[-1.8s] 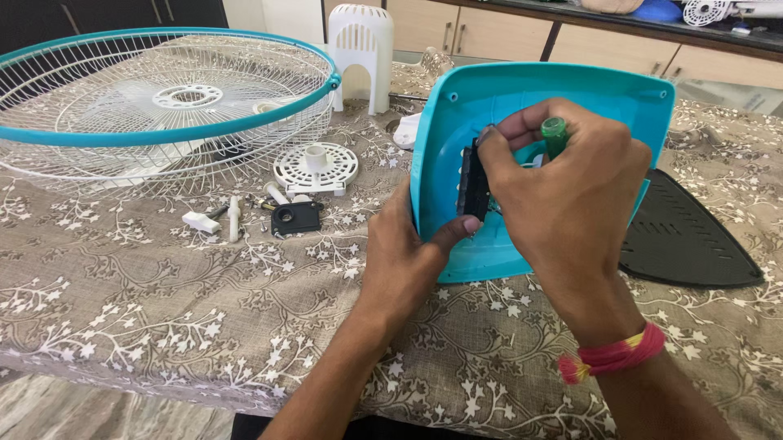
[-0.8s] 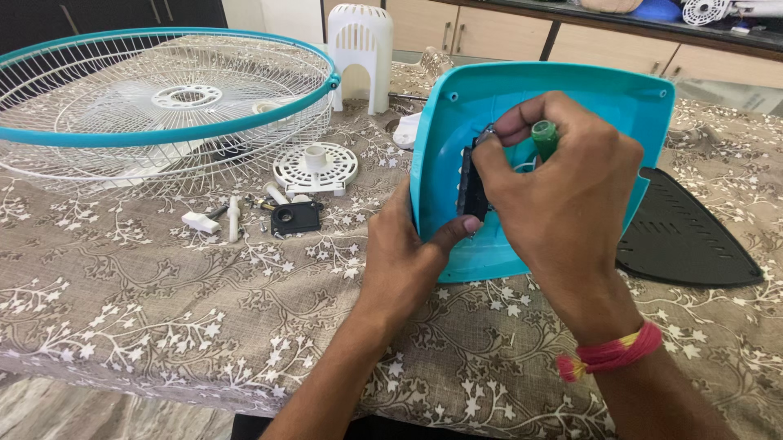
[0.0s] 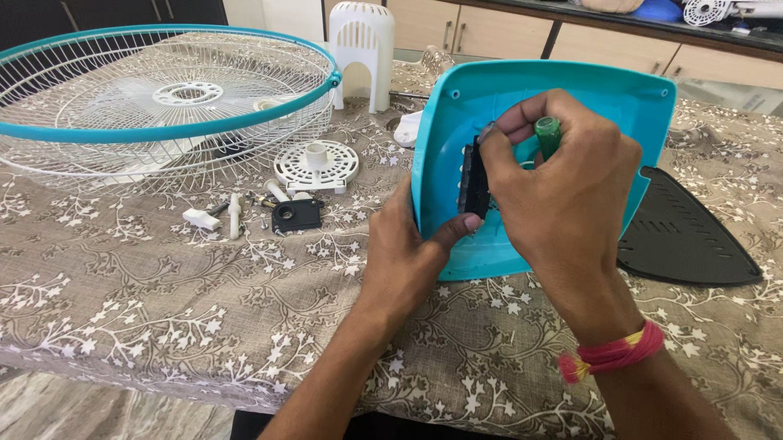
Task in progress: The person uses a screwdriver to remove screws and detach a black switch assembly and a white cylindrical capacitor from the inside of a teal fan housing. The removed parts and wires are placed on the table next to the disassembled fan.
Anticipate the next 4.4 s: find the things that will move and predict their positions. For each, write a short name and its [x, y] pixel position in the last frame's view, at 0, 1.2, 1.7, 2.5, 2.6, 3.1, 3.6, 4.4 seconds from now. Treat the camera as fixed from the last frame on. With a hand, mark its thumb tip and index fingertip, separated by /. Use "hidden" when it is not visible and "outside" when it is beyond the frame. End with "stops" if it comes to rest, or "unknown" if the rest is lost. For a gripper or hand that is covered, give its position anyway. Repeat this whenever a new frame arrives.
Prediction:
green-handled screwdriver: [548, 137] [569, 139] [545, 201] [516, 231] [515, 234] [539, 239] [521, 258] [550, 261]
black switch assembly: [473, 181] [480, 181] [508, 183] stops
small silver screw: [492, 126] [494, 130] [470, 168] [433, 228] [434, 234] hidden hidden hidden
left hand: [404, 139]/[410, 100] [410, 140]/[412, 103] [424, 150]/[380, 120] [402, 202]/[384, 156] [408, 192]/[381, 149] [262, 194]/[212, 159] [254, 192]/[216, 163] [434, 180]/[437, 150]
right hand: [576, 83]/[579, 48] [584, 72]/[575, 41] [461, 176]/[522, 126] [467, 174]/[504, 133] [467, 169]/[507, 132] [482, 184]/[533, 144] [525, 237]/[543, 192] [586, 258]/[609, 209]

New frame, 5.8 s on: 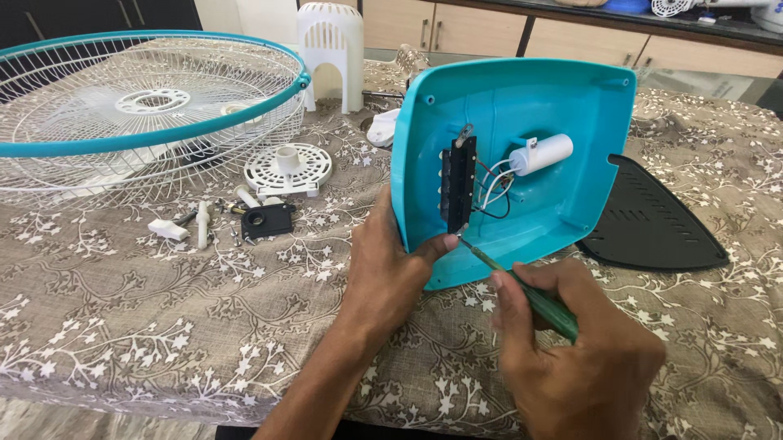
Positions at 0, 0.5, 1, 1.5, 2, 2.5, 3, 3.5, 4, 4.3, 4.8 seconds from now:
green-handled screwdriver: [524, 290] [526, 284] [531, 264] [536, 254] [592, 250] [521, 241] [518, 245] [514, 241] [510, 245] [508, 251] [520, 251]
left hand: [389, 154]/[387, 122] [396, 158]/[395, 128] [393, 162]/[384, 133] [384, 158]/[369, 128] [415, 170]/[400, 147] [413, 168]/[403, 144] [403, 162]/[395, 132] [402, 168]/[397, 140] [399, 167]/[393, 141] [408, 170]/[388, 144] [412, 165]/[396, 143]
right hand: [577, 213]/[562, 159] [567, 229]/[553, 181] [584, 194]/[610, 157] [544, 209]/[580, 159] [550, 207]/[579, 154] [519, 180]/[540, 150] [499, 202]/[517, 155] [502, 188]/[532, 148] [504, 185]/[528, 147] [516, 182]/[540, 144] [490, 193]/[528, 160]

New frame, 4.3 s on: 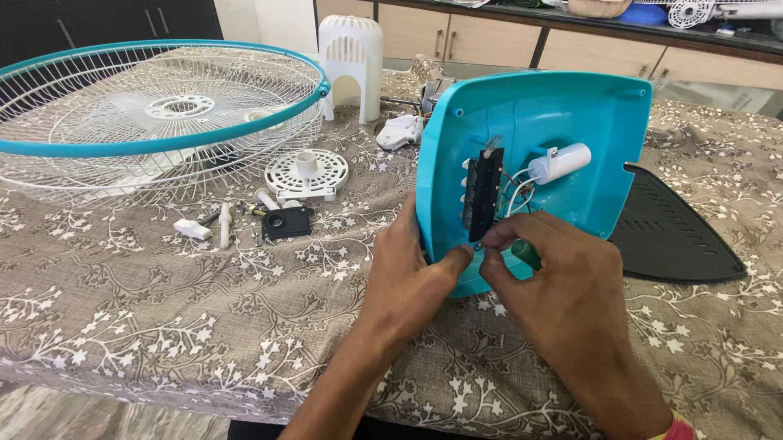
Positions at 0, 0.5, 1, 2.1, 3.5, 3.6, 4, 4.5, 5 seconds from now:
right hand: [534, 188]/[562, 152] [508, 199]/[550, 167] [534, 190]/[559, 151] [506, 195]/[556, 163] [525, 207]/[554, 165] [515, 210]/[533, 165] [503, 205]/[542, 166] [518, 214]/[543, 164] [519, 199]/[556, 163]

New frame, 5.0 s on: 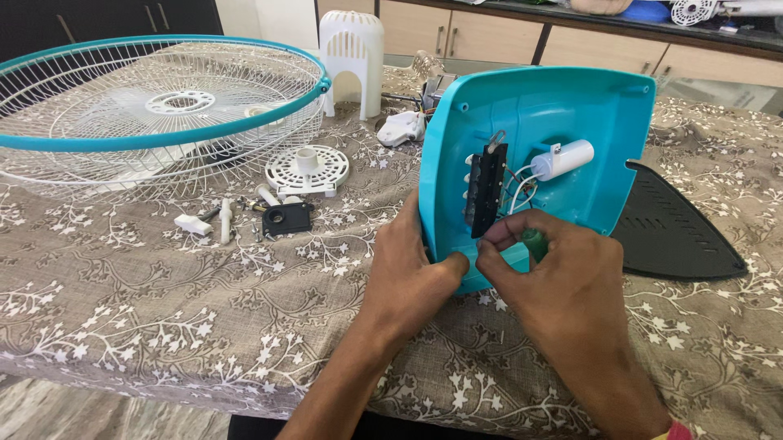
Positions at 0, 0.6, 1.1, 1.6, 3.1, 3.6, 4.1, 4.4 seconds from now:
left hand: [421, 167]/[417, 139] [423, 164]/[411, 144] [435, 177]/[421, 144] [435, 171]/[416, 144] [428, 167]/[421, 140] [437, 169]/[413, 149] [435, 169]/[418, 144] [426, 168]/[413, 146]
right hand: [520, 195]/[557, 159] [539, 183]/[565, 146] [507, 200]/[548, 168] [528, 191]/[558, 154] [507, 206]/[545, 171] [512, 199]/[558, 159] [499, 202]/[548, 159] [536, 193]/[554, 149]

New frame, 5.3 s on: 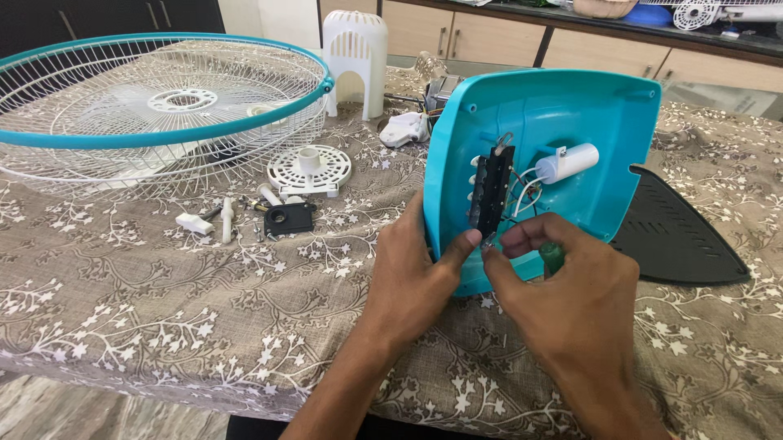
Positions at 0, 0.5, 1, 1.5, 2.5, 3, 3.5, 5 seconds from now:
teal fan base housing: [537, 177] [539, 177] [539, 176] [536, 177] [546, 180] [542, 179] [547, 177] [556, 177]
green-handled screwdriver: [552, 258] [542, 258] [542, 259] [559, 262] [577, 250] [571, 241] [569, 243] [590, 216]
left hand: [428, 172]/[419, 141] [440, 171]/[424, 142] [451, 175]/[430, 144] [456, 161]/[421, 142] [367, 175]/[362, 160] [249, 200]/[201, 171] [225, 191]/[198, 170] [433, 183]/[438, 143]
right hand: [511, 197]/[546, 168] [525, 200]/[555, 165] [524, 196]/[554, 165] [525, 207]/[550, 163] [543, 187]/[588, 136] [543, 199]/[557, 150] [553, 186]/[576, 144] [553, 159]/[597, 122]

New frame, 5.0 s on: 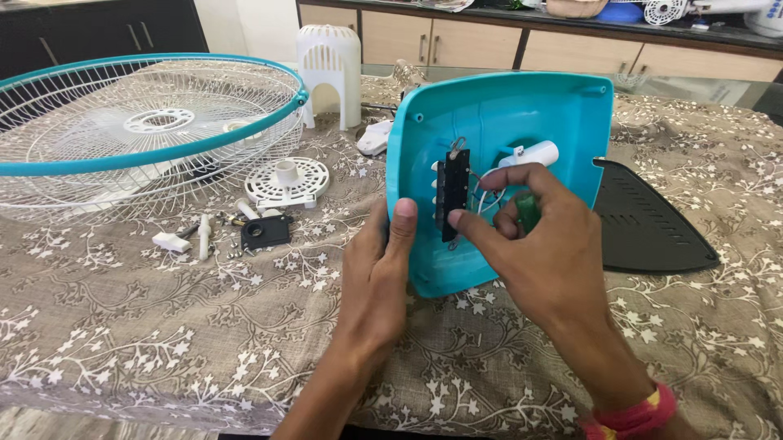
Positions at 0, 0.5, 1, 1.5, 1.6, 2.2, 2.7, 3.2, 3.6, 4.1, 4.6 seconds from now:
teal fan base housing: [495, 178] [469, 172] stops
green-handled screwdriver: [527, 214] [527, 187] [498, 168] [496, 156] [494, 157] [510, 156] [503, 164] [498, 163] [500, 157] [508, 167] [491, 177]
black switch assembly: [453, 194] [419, 183] stops
left hand: [386, 190]/[379, 152] [375, 165]/[358, 135] [380, 147]/[360, 128] [378, 154]/[369, 136] [378, 153]/[364, 134] [381, 151]/[368, 129] [376, 161]/[377, 131] [377, 156]/[362, 124] [371, 157]/[365, 129] [361, 161]/[363, 129] [378, 156]/[372, 135]
right hand: [494, 161]/[517, 125] [505, 139]/[535, 106] [470, 130]/[492, 98] [523, 97]/[531, 62] [538, 93]/[536, 58] [528, 100]/[542, 59] [539, 105]/[540, 61] [541, 95]/[537, 54] [547, 88]/[541, 58] [547, 108]/[541, 76] [499, 123]/[508, 87]

